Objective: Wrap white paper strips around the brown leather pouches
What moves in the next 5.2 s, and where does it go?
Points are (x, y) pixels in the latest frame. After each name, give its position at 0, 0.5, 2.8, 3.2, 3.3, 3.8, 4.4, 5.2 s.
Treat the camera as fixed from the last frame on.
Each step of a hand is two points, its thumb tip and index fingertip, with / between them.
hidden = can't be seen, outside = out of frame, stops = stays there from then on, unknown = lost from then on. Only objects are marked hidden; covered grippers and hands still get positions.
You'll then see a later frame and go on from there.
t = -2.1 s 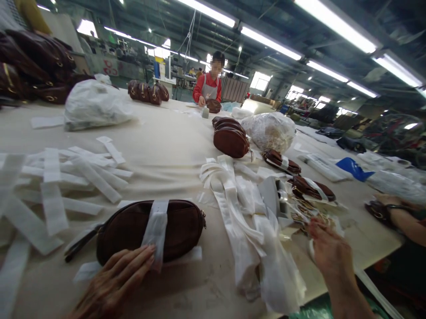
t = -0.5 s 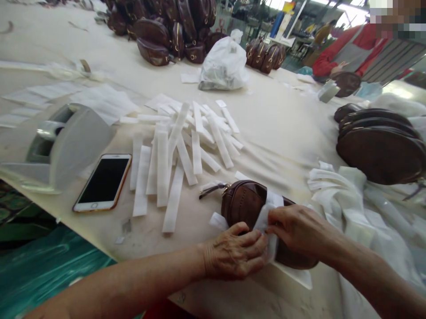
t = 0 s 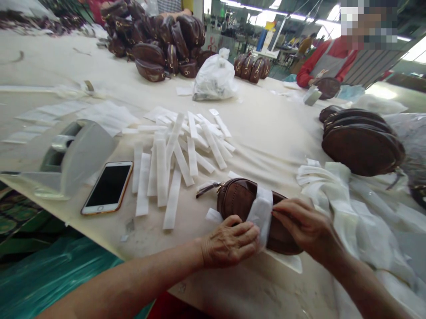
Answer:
brown leather pouch with wrist strap: (261, 217) (269, 220) hidden hidden hidden (369, 302) (322, 311) (322, 311)
white paper wrapping band: (260, 214) (261, 209) (269, 219) (269, 219) (269, 219) (286, 238) (309, 270) (309, 270)
hang tag with string: hidden hidden hidden outside outside outside (333, 274) (287, 301)
right hand: (274, 212)/(269, 210) (270, 239)/(253, 227) outside unknown

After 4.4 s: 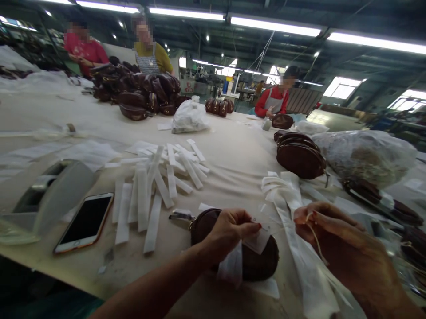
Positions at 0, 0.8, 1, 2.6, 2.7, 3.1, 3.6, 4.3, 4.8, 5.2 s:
brown leather pouch with wrist strap: (234, 245) (234, 245) (234, 245) (234, 245) (234, 245) (234, 245) (203, 236) (190, 230) stops
white paper wrapping band: (232, 257) (232, 257) (232, 257) (232, 257) (232, 257) (223, 250) (213, 242) (203, 232) (207, 233) (210, 235)
hang tag with string: (256, 239) (230, 263) (239, 282) (286, 249) (278, 244) (238, 244) (184, 237) (187, 227) stops
left hand: (269, 227)/(255, 230) (236, 246)/(236, 249) (246, 265)/(240, 267) (303, 242)/(299, 246) (297, 235)/(294, 243) (247, 226)/(245, 234) (187, 234)/(191, 227) (186, 226)/(192, 222) (188, 228)/(193, 222) (186, 232)/(187, 222)

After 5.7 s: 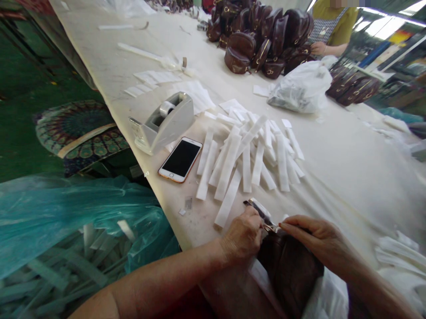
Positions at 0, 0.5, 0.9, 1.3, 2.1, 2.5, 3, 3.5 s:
brown leather pouch with wrist strap: (314, 279) (308, 282) (306, 282) (306, 283) (307, 283) (309, 283) (313, 280) (315, 283)
hang tag with string: (262, 229) (247, 226) (244, 219) (247, 219) (260, 226) (260, 229) (254, 222) (256, 214)
left hand: (260, 228)/(262, 235) (249, 229)/(249, 234) (247, 223)/(246, 227) (248, 222)/(247, 226) (266, 228)/(266, 230) (272, 221)/(266, 223) (268, 211)/(262, 212) (257, 210)/(267, 206)
right hand: (280, 226)/(279, 236) (272, 226)/(267, 231) (268, 227)/(263, 233) (268, 226)/(263, 232) (272, 227)/(266, 232) (284, 227)/(274, 232) (288, 233)/(280, 229) (292, 226)/(291, 226)

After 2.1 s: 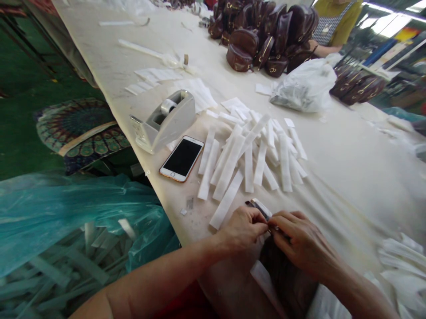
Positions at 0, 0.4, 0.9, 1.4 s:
brown leather pouch with wrist strap: (310, 285) (312, 285) (317, 282) (320, 286)
hang tag with string: (262, 227) (263, 230) (257, 223) (258, 215)
left hand: (269, 228)/(269, 231) (276, 222)/(269, 224) (271, 212)/(265, 212) (260, 211)/(270, 207)
right hand: (275, 228)/(269, 233) (287, 228)/(277, 233) (291, 234)/(283, 230) (296, 227)/(294, 227)

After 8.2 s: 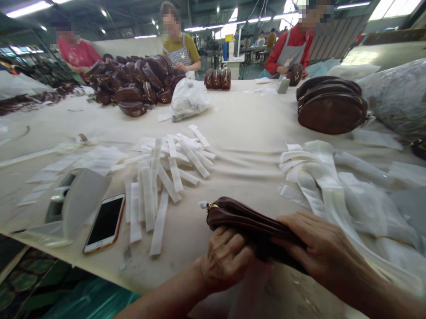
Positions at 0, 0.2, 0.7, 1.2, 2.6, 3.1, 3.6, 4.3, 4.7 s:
wide white paper strip: (254, 288) (254, 288) (253, 287) (252, 286) (252, 295) (252, 298) (253, 297) (246, 299) (248, 271)
left hand: (252, 253)/(256, 253) (254, 253)/(250, 260) (258, 252)/(250, 263) (261, 253)/(251, 263) (255, 265)/(252, 269) (265, 265)/(263, 258) (266, 261)/(259, 264) (268, 261)/(260, 262) (259, 275)/(261, 255)
right hand: (278, 233)/(275, 233) (279, 233)/(276, 235) (284, 237)/(276, 237) (279, 244)/(275, 241) (283, 246)/(276, 242) (282, 245)/(276, 240) (280, 248)/(275, 242) (281, 249)/(275, 243) (283, 245)/(278, 239)

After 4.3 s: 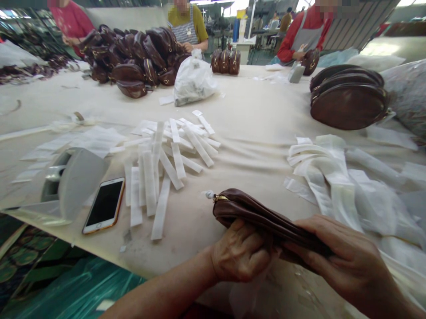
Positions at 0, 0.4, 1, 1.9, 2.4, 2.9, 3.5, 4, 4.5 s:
brown oval leather pouch: (270, 226) (269, 227) (269, 227) (273, 227) (272, 225) (264, 223) (253, 222) (275, 229) (277, 227)
wide white paper strip: (253, 291) (256, 263) hidden hidden hidden (231, 270) stops
narrow white paper strip: hidden hidden hidden hidden hidden (148, 164) (166, 116) (314, 225) (305, 220)
left hand: (277, 254)/(267, 254) (266, 267)/(271, 247) (273, 266)/(278, 248) (269, 260)/(273, 249) (285, 269)/(274, 245) (161, 177)/(171, 173) (161, 133)/(162, 131) (266, 210)/(272, 205) (264, 207)/(273, 200)

